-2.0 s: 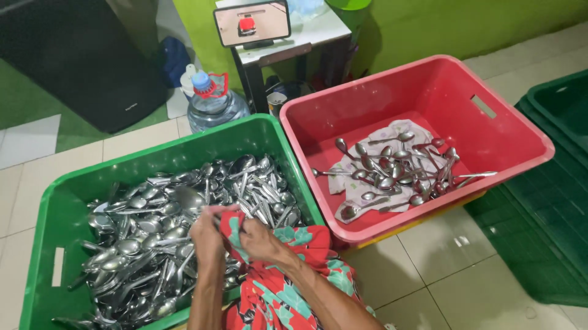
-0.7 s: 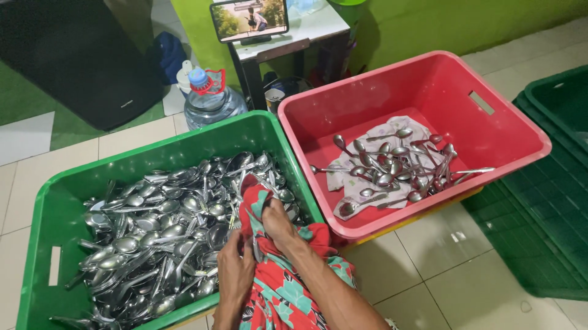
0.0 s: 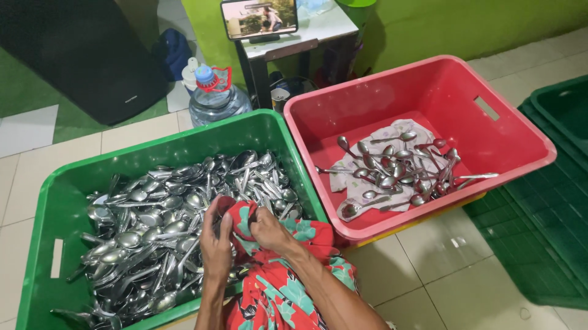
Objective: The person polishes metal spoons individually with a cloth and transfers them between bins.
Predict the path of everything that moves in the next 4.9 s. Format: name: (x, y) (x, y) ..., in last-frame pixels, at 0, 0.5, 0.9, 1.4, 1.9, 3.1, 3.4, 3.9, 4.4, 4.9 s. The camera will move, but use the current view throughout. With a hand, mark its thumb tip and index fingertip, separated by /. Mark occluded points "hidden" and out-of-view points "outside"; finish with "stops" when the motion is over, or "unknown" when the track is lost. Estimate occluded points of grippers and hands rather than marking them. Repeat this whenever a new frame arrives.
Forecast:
metal spoon: (230, 213) (198, 213) (190, 200) (248, 226) (246, 213) (201, 191) (251, 229) (249, 208) (205, 198) (250, 154)
left hand: (224, 216)/(223, 200) (179, 189)/(196, 187) (192, 202)/(206, 198) (238, 233)/(246, 251) (234, 226)/(239, 240) (207, 194)/(222, 199) (245, 231)/(253, 246) (237, 216)/(243, 234) (188, 179)/(205, 182) (213, 161)/(223, 156)
right hand: (248, 227)/(236, 228) (238, 240)/(233, 242) (239, 230)/(224, 222) (258, 217)/(258, 220) (250, 216)/(247, 221) (258, 215)/(252, 215) (264, 208)/(268, 214) (258, 213)/(255, 215) (243, 231)/(231, 230) (233, 244)/(230, 244)

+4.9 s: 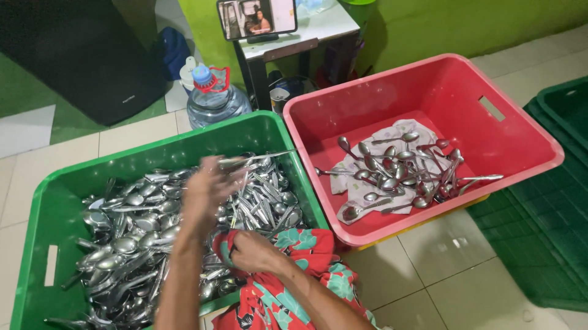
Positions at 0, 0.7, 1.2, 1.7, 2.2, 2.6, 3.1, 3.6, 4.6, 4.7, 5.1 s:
red and teal floral cloth: (287, 278) (288, 278) (287, 277) (287, 277) (288, 275) (290, 266) (290, 267) (289, 266) (288, 267) (288, 267) (293, 266)
metal spoon: hidden hidden hidden hidden (170, 207) (218, 204) (252, 219) (247, 223) (246, 221) (248, 224) (254, 223)
left hand: (211, 166)/(222, 160) (221, 234)/(219, 217) (212, 234)/(211, 220) (202, 235)/(199, 230) (177, 225)/(179, 216) (216, 203)/(217, 196) (247, 223)/(252, 220) (246, 231)/(239, 247) (242, 225)/(243, 232) (244, 229)/(249, 235) (250, 228)/(254, 235)
right hand: (232, 250)/(229, 250) (232, 247)/(231, 245) (241, 248)/(239, 248) (240, 247)/(238, 246) (240, 247)/(232, 245) (256, 218)/(256, 220) (266, 207)/(262, 208) (271, 208)/(267, 212) (267, 209)/(261, 210) (265, 208)/(264, 211) (264, 203)/(263, 207)

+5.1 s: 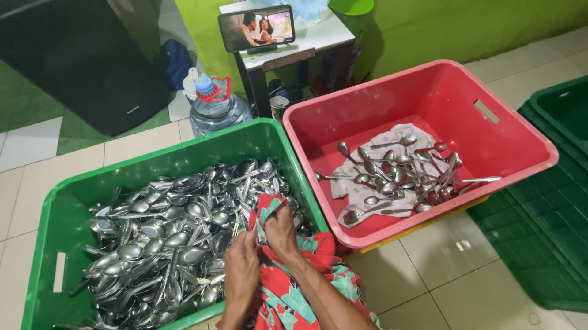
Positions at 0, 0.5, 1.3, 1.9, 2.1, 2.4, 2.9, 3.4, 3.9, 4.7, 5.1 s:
red and teal floral cloth: (294, 270) (289, 271) (289, 277) (290, 277) (290, 280) (293, 283) (293, 272) (291, 275) (290, 279) (290, 272) (290, 280)
metal spoon: (254, 229) (259, 206) (210, 221) (244, 241) (240, 239) (233, 227) (257, 233) (243, 211) (238, 210) (257, 223) (220, 214)
left hand: (251, 233)/(255, 241) (245, 241)/(243, 235) (191, 208)/(202, 207) (242, 242)/(250, 257) (229, 236)/(237, 254) (222, 234)/(218, 205) (254, 239)/(256, 246) (243, 230)/(252, 238) (235, 214)/(229, 195) (241, 242)/(254, 246) (216, 213)/(211, 213)
right hand: (265, 209)/(263, 212) (265, 209)/(259, 212) (242, 232)/(241, 236) (249, 227)/(245, 227) (250, 236)/(242, 236) (252, 239)/(242, 236) (262, 216)/(258, 216) (254, 220)/(252, 225) (247, 229)/(246, 235) (282, 196)/(277, 207) (243, 236)/(241, 242)

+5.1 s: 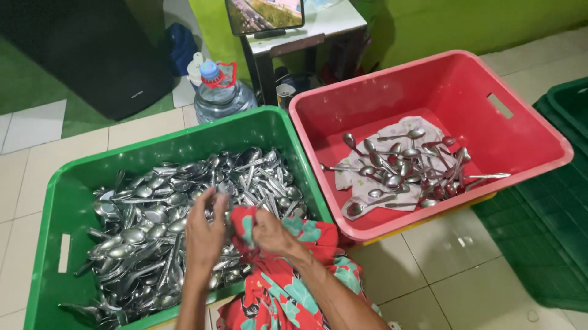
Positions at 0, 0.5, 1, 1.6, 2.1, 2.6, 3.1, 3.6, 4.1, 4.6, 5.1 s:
red and teal floral cloth: (292, 270) (297, 269) (291, 276) (281, 279) (291, 272) (292, 266) (290, 268) (291, 268) (291, 271) (295, 264) (291, 259)
large metal serving spoon: hidden (222, 239) (222, 239) (222, 239) (222, 239) (211, 223) (238, 220) (260, 200) (241, 207) (248, 225) (246, 219)
left hand: (221, 202)/(215, 203) (210, 209)/(220, 209) (232, 230)/(239, 228) (197, 214)/(197, 212) (215, 230)/(214, 228) (197, 219)/(199, 204) (235, 218)/(235, 198) (244, 228)/(248, 237) (234, 242)/(235, 235) (250, 249)/(249, 246) (239, 253)/(243, 252)
right hand: (247, 226)/(245, 231) (265, 213)/(260, 215) (260, 205)/(257, 213) (271, 200)/(270, 209) (269, 205)/(268, 211) (258, 210)/(259, 207) (254, 219)/(249, 213) (281, 198)/(277, 200) (254, 227)/(248, 218) (262, 214)/(262, 209) (282, 188)/(278, 189)

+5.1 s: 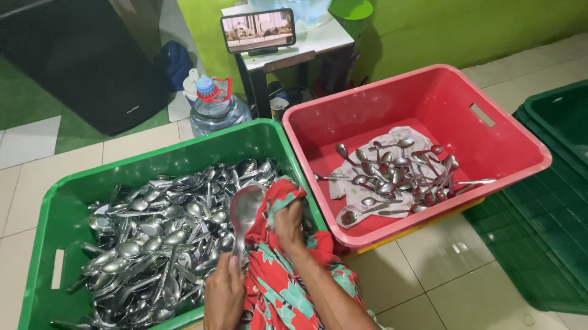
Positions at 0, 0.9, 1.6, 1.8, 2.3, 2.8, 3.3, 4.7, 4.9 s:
red and teal floral cloth: (287, 264) (287, 266) (283, 259) (288, 255) (290, 267) (282, 283) (284, 273) (289, 268) (283, 274)
large metal serving spoon: (242, 225) (238, 221) (260, 228) (269, 248) (256, 225) (196, 218) (228, 219) (250, 213) (234, 194)
left hand: (236, 259)/(240, 258) (235, 258)/(246, 261) (243, 254)/(252, 265) (256, 259)/(263, 273) (245, 251)/(250, 260) (194, 249)/(200, 254) (229, 253)/(230, 256) (246, 248)/(255, 256) (237, 233)/(243, 242)
right hand: (277, 193)/(273, 195) (268, 205)/(264, 196) (282, 206)/(274, 207) (283, 205)/(276, 207) (274, 199)/(272, 202) (253, 240)/(254, 236) (239, 222)/(239, 211) (281, 190)/(263, 190) (257, 213)/(244, 218)

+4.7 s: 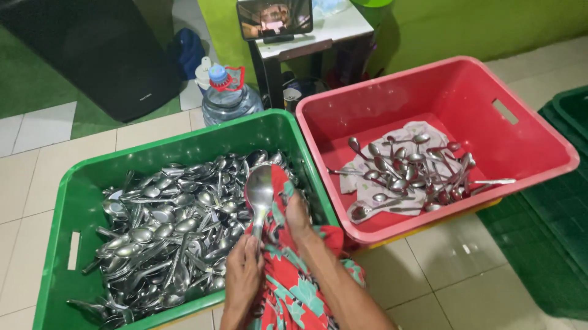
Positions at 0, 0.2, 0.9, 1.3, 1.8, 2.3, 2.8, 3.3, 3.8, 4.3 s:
large metal serving spoon: (259, 207) (244, 188) (257, 174) (216, 198) (196, 195) (199, 183) (254, 204) (244, 231) (247, 245) (256, 175)
left hand: (255, 242)/(263, 250) (246, 227)/(252, 235) (249, 250)/(236, 233) (195, 165)/(217, 169) (144, 158)/(182, 160) (214, 192)/(226, 188) (245, 239)/(250, 248) (239, 247)/(238, 250) (237, 262)/(232, 261) (260, 216)/(257, 188)
right hand: (291, 185)/(273, 185) (266, 207)/(253, 213) (263, 194)/(256, 195) (229, 222)/(228, 233) (231, 237)/(226, 240) (239, 221)/(234, 224) (257, 211)/(255, 201) (264, 205)/(259, 197) (266, 205)/(257, 195) (267, 185)/(259, 182)

